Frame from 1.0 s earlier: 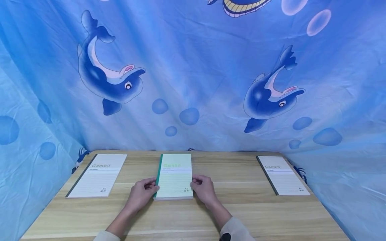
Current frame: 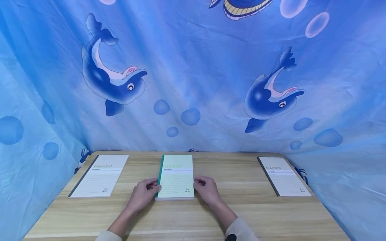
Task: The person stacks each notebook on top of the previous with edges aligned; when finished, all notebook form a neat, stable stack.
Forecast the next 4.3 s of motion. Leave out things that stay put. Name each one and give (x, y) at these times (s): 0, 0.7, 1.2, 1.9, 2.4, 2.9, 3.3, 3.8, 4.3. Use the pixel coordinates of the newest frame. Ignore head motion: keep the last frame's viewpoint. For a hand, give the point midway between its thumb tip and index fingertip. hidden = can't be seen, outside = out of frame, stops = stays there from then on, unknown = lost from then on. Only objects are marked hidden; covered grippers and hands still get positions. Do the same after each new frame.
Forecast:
white Gambit notebook with dark spine: (283, 176) (283, 176) (283, 176) (283, 176) (283, 176) (279, 173) (275, 175) (274, 175) (270, 173)
left hand: (153, 184) (184, 176) (226, 177) (253, 184) (266, 187) (263, 185) (264, 186) (262, 184) (256, 181)
right hand: (190, 184) (230, 182) (267, 177) (305, 181) (306, 186) (299, 187) (294, 189) (292, 190) (288, 190)

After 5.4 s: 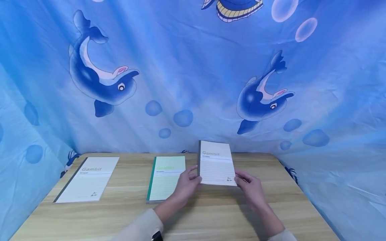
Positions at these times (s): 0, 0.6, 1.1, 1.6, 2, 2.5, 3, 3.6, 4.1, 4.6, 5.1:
white Gambit notebook with dark spine: (217, 163) (191, 166) (175, 172) (169, 175) stops
left hand: (195, 173) (169, 178) (151, 185) (147, 188) (146, 189) (145, 191) (144, 190) (144, 191) (145, 191) (144, 190) (136, 182)
right hand: (233, 175) (206, 178) (190, 181) (183, 184) (183, 186) (182, 189) (182, 190) (182, 191) (182, 191) (182, 191) (184, 182)

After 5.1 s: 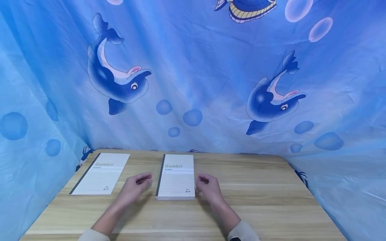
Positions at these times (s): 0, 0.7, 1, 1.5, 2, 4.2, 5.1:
white Gambit notebook with dark spine: (101, 173) (101, 173) (101, 173) (101, 173) (101, 173) (104, 166) (131, 157)
left hand: (146, 178) (98, 167) (85, 168) (78, 173) (73, 174) unknown
right hand: (193, 180) (147, 173) (134, 175) (121, 182) (115, 186) (115, 179) (146, 170)

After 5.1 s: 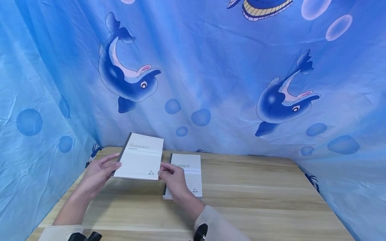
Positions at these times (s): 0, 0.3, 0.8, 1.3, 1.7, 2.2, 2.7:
white Gambit notebook with dark spine: (140, 156) (157, 159) (178, 169) (184, 174) stops
left hand: (115, 160) (133, 164) (156, 176) (162, 181) stops
right hand: (154, 169) (172, 171) (193, 178) (198, 183) stops

